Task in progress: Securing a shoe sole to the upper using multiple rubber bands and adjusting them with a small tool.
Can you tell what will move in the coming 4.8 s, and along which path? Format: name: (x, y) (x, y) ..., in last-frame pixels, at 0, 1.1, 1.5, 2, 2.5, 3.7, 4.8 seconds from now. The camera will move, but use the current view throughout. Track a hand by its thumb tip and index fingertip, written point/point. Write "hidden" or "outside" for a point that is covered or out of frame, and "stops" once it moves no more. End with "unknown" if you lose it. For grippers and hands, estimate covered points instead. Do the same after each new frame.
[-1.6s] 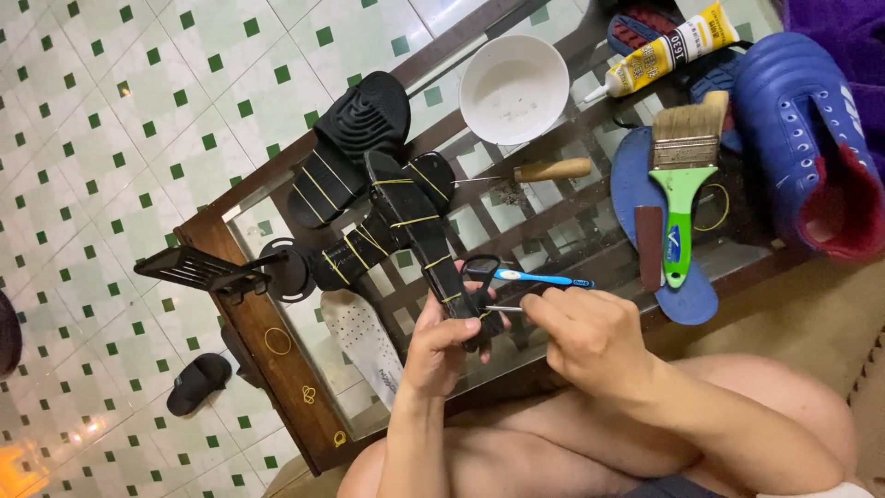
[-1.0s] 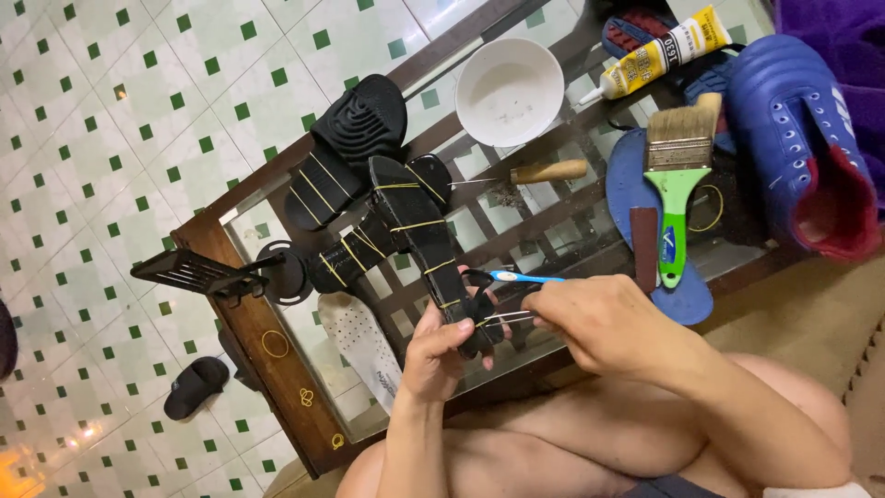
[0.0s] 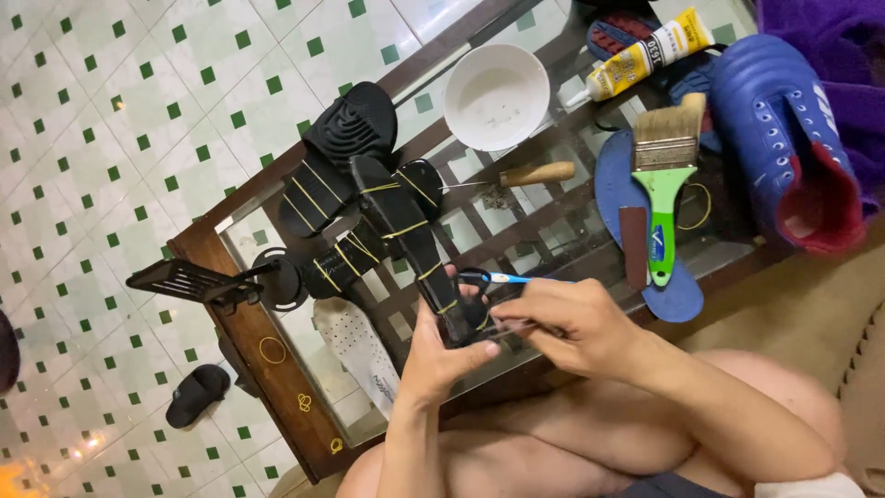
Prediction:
black strappy sandal wrapped in rubber bands: (416, 248) (445, 245) (429, 246) (429, 250) (448, 255) (418, 250) (401, 268)
metal tweezers: (531, 326) (509, 361) (511, 355) (525, 377) (523, 388) (550, 343) (529, 332)
left hand: (498, 349)/(450, 270) (494, 354)/(467, 271) (493, 351)/(456, 268) (493, 362)/(454, 269) (502, 382)/(479, 278) (501, 365)/(458, 271) (511, 365)/(439, 277)
right hand: (514, 320)/(499, 320) (504, 343)/(502, 336) (503, 337)/(503, 334) (506, 343)/(502, 333) (503, 351)/(508, 342) (507, 332)/(508, 331) (514, 332)/(511, 335)

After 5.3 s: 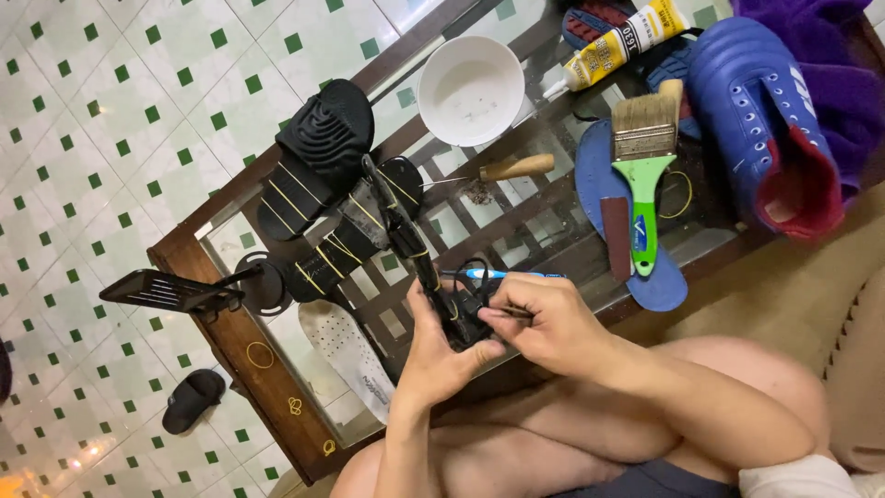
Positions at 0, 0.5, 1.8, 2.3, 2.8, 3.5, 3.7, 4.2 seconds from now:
black strappy sandal wrapped in rubber bands: (419, 256) (429, 252) (451, 258) (449, 252) (421, 243) (401, 246) (393, 247) (387, 249)
metal tweezers: (516, 313) (616, 315) (525, 296) (527, 305) (514, 341) (503, 385) (499, 383) (531, 344)
left hand: (509, 348)/(438, 269) (508, 374)/(457, 269) (506, 397)/(466, 275) (504, 388)/(464, 275) (487, 365)/(446, 262) (482, 347)/(429, 254) (481, 337)/(425, 255) (474, 343)/(423, 256)
right hand: (484, 314)/(496, 323) (606, 344)/(620, 339) (518, 320)/(501, 323) (511, 338)/(512, 331) (518, 309)/(503, 333) (496, 360)/(493, 352) (493, 357)/(491, 348) (501, 325)/(491, 324)

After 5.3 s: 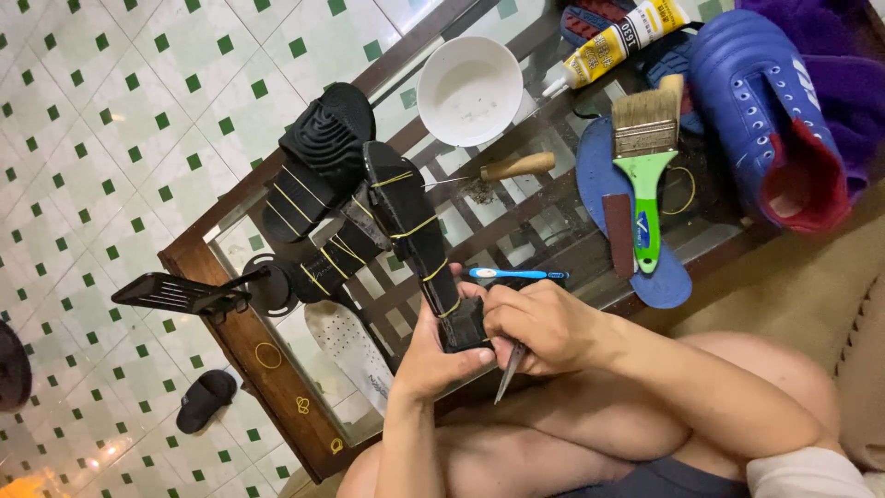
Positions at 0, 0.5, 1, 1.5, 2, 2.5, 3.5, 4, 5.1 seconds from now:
black strappy sandal wrapped in rubber bands: (423, 246) (396, 248) (381, 258) (380, 271) (370, 262) (386, 252) stops
metal tweezers: (512, 365) (512, 312) (514, 300) (511, 299) (503, 299) (493, 293) stops
left hand: (493, 361)/(458, 264) (491, 340)/(435, 259) (499, 346)/(414, 261) (499, 332)/(410, 264) (481, 336)/(410, 261) (478, 319)/(429, 264) (463, 312)/(461, 304) (464, 315)/(460, 313) (463, 319)/(447, 319)
right hand: (489, 341)/(492, 336) (493, 320)/(489, 323) (482, 322)/(492, 320) (482, 331)/(491, 330) (483, 321)/(486, 332) (477, 308)/(491, 321) (489, 310)/(480, 302) (487, 314)/(494, 315) (485, 326)/(483, 316)

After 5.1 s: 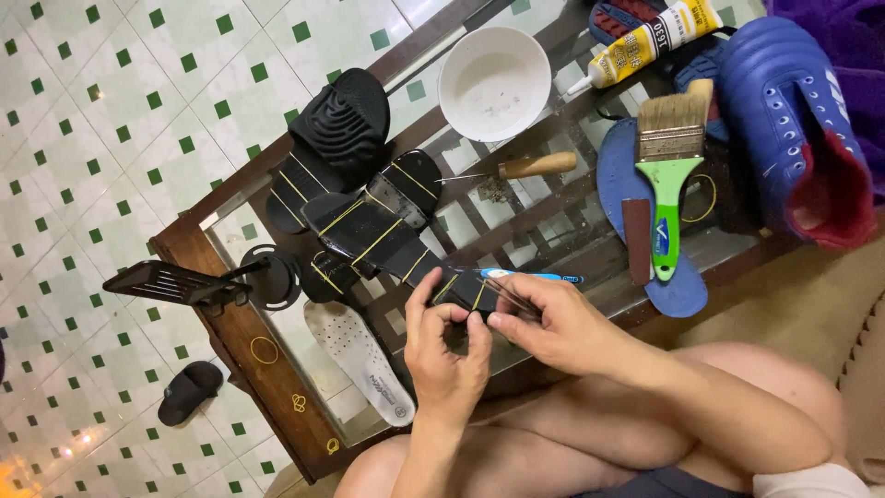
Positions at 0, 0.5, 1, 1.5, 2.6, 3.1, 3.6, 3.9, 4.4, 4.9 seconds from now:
black strappy sandal wrapped in rubber bands: (398, 250) (398, 253) (401, 252) (402, 254) (400, 259) (401, 259) (403, 256) (403, 251) (398, 248) (397, 272)
metal tweezers: (512, 297) (516, 308) (507, 315) (502, 314) (507, 319) (501, 315) (517, 315) (510, 298) (500, 281) (494, 309)
left hand: (478, 318)/(462, 318) (470, 322)/(458, 317) (472, 323)/(462, 315) (469, 324)/(462, 316) (471, 322)/(462, 317) (473, 322)/(464, 317) (476, 322)/(467, 318) (475, 321)/(469, 318) (469, 326)/(460, 311) (416, 286)/(455, 273)
right hand: (500, 327)/(498, 316) (549, 323)/(532, 309) (533, 321)/(522, 304) (531, 319)/(520, 303) (537, 330)/(523, 303) (525, 323)/(515, 299) (545, 327)/(540, 321) (525, 303)/(521, 289) (494, 317)/(473, 285) (487, 359)/(467, 306)

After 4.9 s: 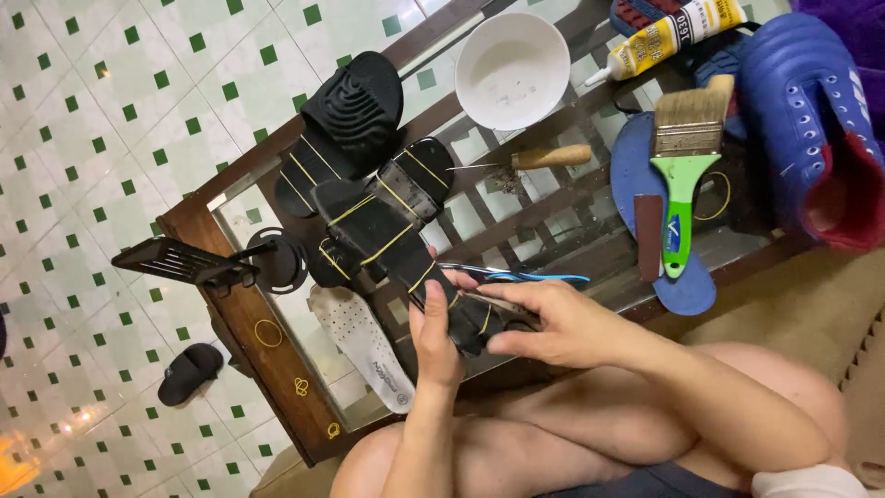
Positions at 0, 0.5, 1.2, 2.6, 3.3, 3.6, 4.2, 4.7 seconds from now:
black strappy sandal wrapped in rubber bands: (404, 263) (419, 253) (421, 254) (438, 252) stops
metal tweezers: (501, 303) (506, 324) (502, 327) (502, 328) (510, 313) (518, 300) (510, 324) (503, 325)
left hand: (423, 278)/(462, 267) (429, 282)/(471, 299) (430, 278)/(470, 297) (440, 283)/(471, 269) (452, 284)/(461, 261) (440, 285)/(462, 262) (440, 280)/(469, 271) (449, 284)/(462, 269)
right hand: (492, 353)/(473, 300) (520, 324)/(511, 316) (514, 329)/(504, 308) (514, 331)/(505, 321) (530, 312)/(526, 309) (530, 303)/(544, 308) (514, 326)/(528, 338) (513, 323)/(528, 335)

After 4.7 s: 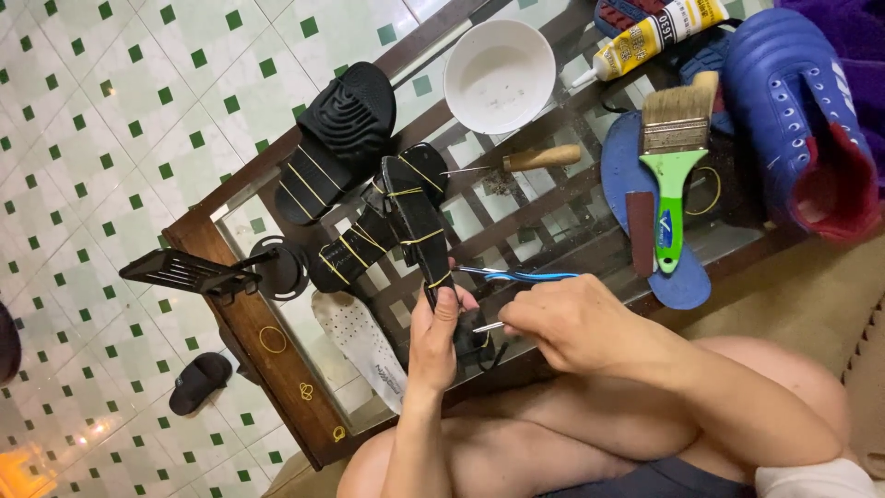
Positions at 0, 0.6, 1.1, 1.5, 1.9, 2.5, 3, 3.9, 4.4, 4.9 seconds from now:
metal tweezers: (498, 325) (507, 303) (506, 318) (503, 314) (504, 318) (510, 307) (506, 314) (515, 283) (506, 316) (527, 265)
left hand: (445, 286)/(459, 271) (427, 286)/(451, 262) (428, 283)/(455, 270) (431, 281)/(459, 289) (442, 281)/(467, 289) (447, 288)/(447, 262) (455, 290)/(465, 280) (431, 285)/(450, 265) (437, 287)/(441, 260) (432, 273)/(468, 285)
right hand: (508, 324)/(523, 335) (520, 304)/(539, 317) (519, 313)/(528, 331) (514, 314)/(528, 330) (514, 317)/(527, 331) (526, 306)/(535, 318) (520, 315)/(517, 318) (529, 286)/(541, 300) (520, 311)/(527, 334) (536, 262)/(557, 285)

